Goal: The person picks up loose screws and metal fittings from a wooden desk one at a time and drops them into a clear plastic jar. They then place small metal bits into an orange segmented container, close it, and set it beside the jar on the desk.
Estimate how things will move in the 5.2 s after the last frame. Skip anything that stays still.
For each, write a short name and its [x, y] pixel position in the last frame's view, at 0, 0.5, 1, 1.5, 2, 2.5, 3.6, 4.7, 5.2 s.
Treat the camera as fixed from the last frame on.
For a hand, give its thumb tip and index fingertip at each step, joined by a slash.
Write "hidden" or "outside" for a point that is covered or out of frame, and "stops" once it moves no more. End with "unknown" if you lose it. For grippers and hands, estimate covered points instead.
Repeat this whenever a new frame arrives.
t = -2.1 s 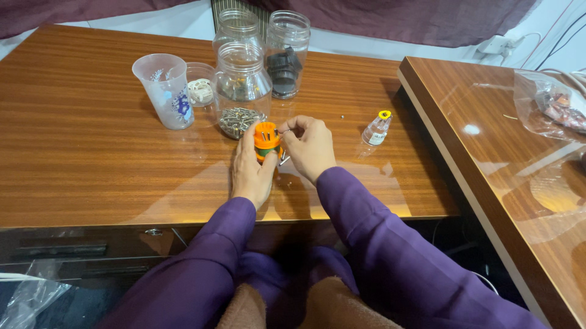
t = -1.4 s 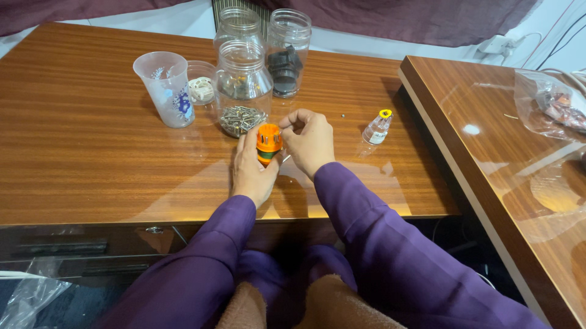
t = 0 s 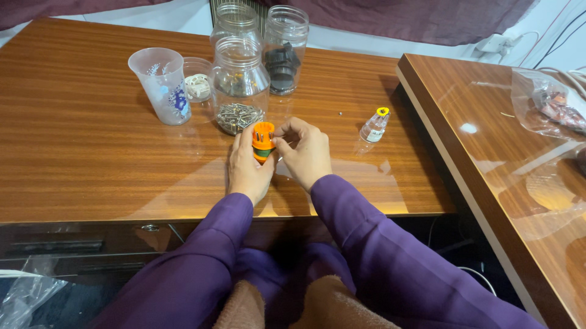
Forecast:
small metal bit: hidden hidden hidden hidden [292, 155] hidden [270, 135] [268, 134] hidden
left hand: [277, 151]/[259, 124] [277, 152]/[259, 124] [276, 152]/[258, 124] [274, 149]/[250, 121] [269, 151]/[249, 125] [268, 150]/[249, 124] [269, 151]/[249, 118] stops
right hand: [276, 139]/[279, 136] [281, 125]/[283, 121] [280, 133]/[278, 126] [300, 151]/[302, 137] [299, 159]/[293, 154] [300, 160]/[295, 145] [274, 128]/[274, 116] [274, 131]/[278, 121] [286, 144]/[282, 137]

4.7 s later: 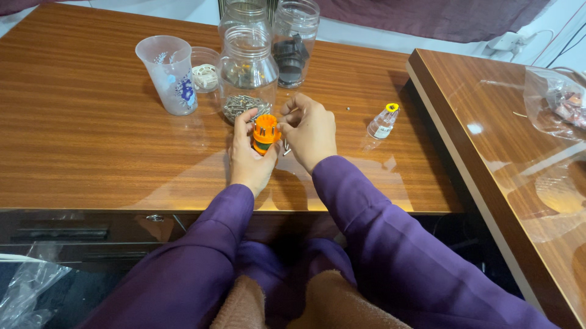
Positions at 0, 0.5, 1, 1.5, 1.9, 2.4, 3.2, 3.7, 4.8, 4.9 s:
small metal bit: [287, 152] [287, 152] [287, 140] [288, 129] [283, 125] [278, 125] hidden hidden hidden hidden
small metal bit: [286, 144] [286, 144] [286, 144] [286, 144] [286, 144] [286, 144] [286, 144] [292, 151] [278, 122] [278, 122]
left hand: [278, 143]/[256, 111] [278, 142]/[257, 112] [280, 142]/[257, 112] [275, 142]/[259, 122] [272, 142]/[258, 118] [280, 145]/[256, 122] stops
right hand: [283, 125]/[287, 115] [294, 139]/[291, 132] [298, 156]/[293, 153] [297, 128]/[295, 128] [285, 125]/[288, 117] [284, 123]/[284, 118] [296, 155]/[287, 142] [291, 154]/[295, 149] [283, 124]/[280, 115] [284, 124]/[281, 116]

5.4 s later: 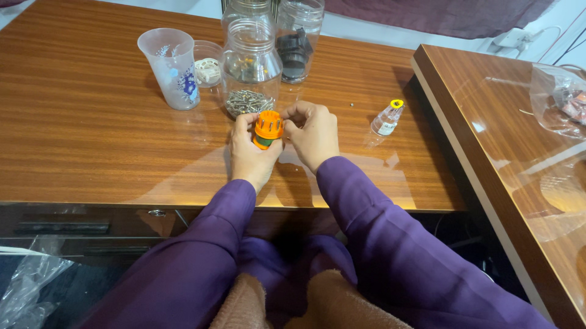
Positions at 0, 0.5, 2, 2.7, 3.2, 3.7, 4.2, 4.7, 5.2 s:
small metal bit: hidden hidden [297, 144] [284, 120] [286, 124] [280, 121] [278, 122] hidden hidden
right hand: [288, 122]/[285, 115] [295, 134]/[285, 109] [305, 155]/[302, 140] [286, 121]/[287, 107] [290, 117]/[294, 103] [285, 121]/[287, 108] [290, 128]/[283, 114] [321, 136]/[318, 117] [322, 143]/[318, 138]

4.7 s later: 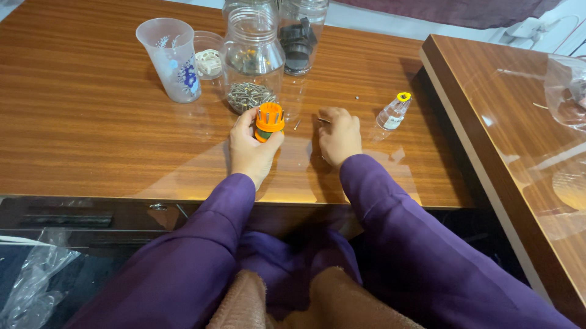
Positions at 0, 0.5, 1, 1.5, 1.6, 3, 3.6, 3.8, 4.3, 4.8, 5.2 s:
small metal bit: [323, 120] [318, 119] [314, 118] [278, 113] [278, 113] hidden hidden hidden hidden hidden hidden
small metal bit: [297, 125] [297, 125] [297, 125] [297, 125] [297, 125] [297, 125] [293, 120] [292, 118] [289, 113] [279, 111] [277, 113]
left hand: [280, 131]/[267, 109] [280, 133]/[266, 110] [277, 133]/[255, 112] [277, 132]/[258, 112] [277, 133]/[258, 113] [272, 126]/[249, 111] [274, 129]/[253, 111] [273, 127]/[259, 112] [277, 130]/[261, 113] stops
right hand: [325, 130]/[322, 110] [326, 137]/[322, 132] [316, 121]/[311, 116] [284, 110]/[280, 103] [285, 112]/[281, 104] [306, 136]/[299, 118] [303, 142]/[298, 137] [304, 149]/[300, 134] [295, 108]/[291, 102] [283, 109]/[283, 101] [284, 111]/[285, 105]

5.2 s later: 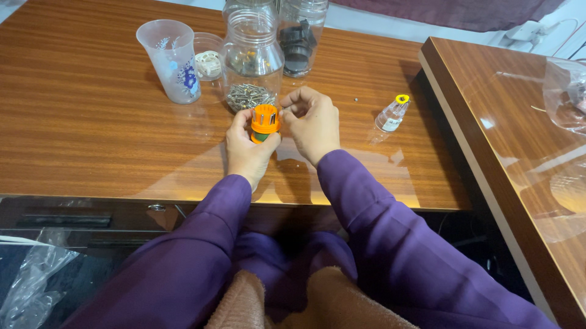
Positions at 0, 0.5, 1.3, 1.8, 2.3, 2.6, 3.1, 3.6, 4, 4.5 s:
small metal bit: hidden hidden hidden hidden hidden hidden [298, 137] [298, 137] [294, 130] [287, 119]
right hand: [285, 113]/[286, 106] [286, 119]/[284, 112] [311, 156]/[308, 143] [325, 155]/[320, 153] [322, 159]/[326, 144] [322, 156]/[324, 139] [318, 147]/[321, 142] [309, 147]/[306, 131] [303, 148]/[306, 140] [297, 122]/[298, 118]

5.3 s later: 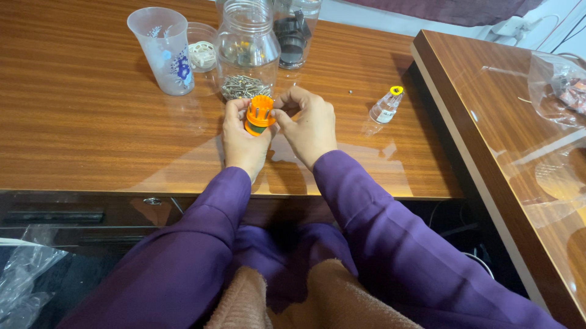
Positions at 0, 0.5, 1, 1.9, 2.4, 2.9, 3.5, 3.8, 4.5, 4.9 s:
small metal bit: hidden hidden [312, 141] [300, 126] [284, 112] [272, 107] [270, 110] [269, 110] hidden hidden
left hand: [277, 123]/[252, 102] [279, 124]/[253, 103] [277, 124]/[251, 103] [280, 125]/[256, 107] [265, 121]/[243, 100] [266, 122]/[246, 99] stops
right hand: [276, 113]/[279, 107] [300, 119]/[297, 104] [305, 157]/[313, 142] [299, 125]/[300, 121] [289, 109]/[290, 103] [278, 107]/[279, 104] [275, 107]/[275, 103] [274, 109]/[274, 104] [320, 136]/[332, 121] [290, 153]/[316, 124]

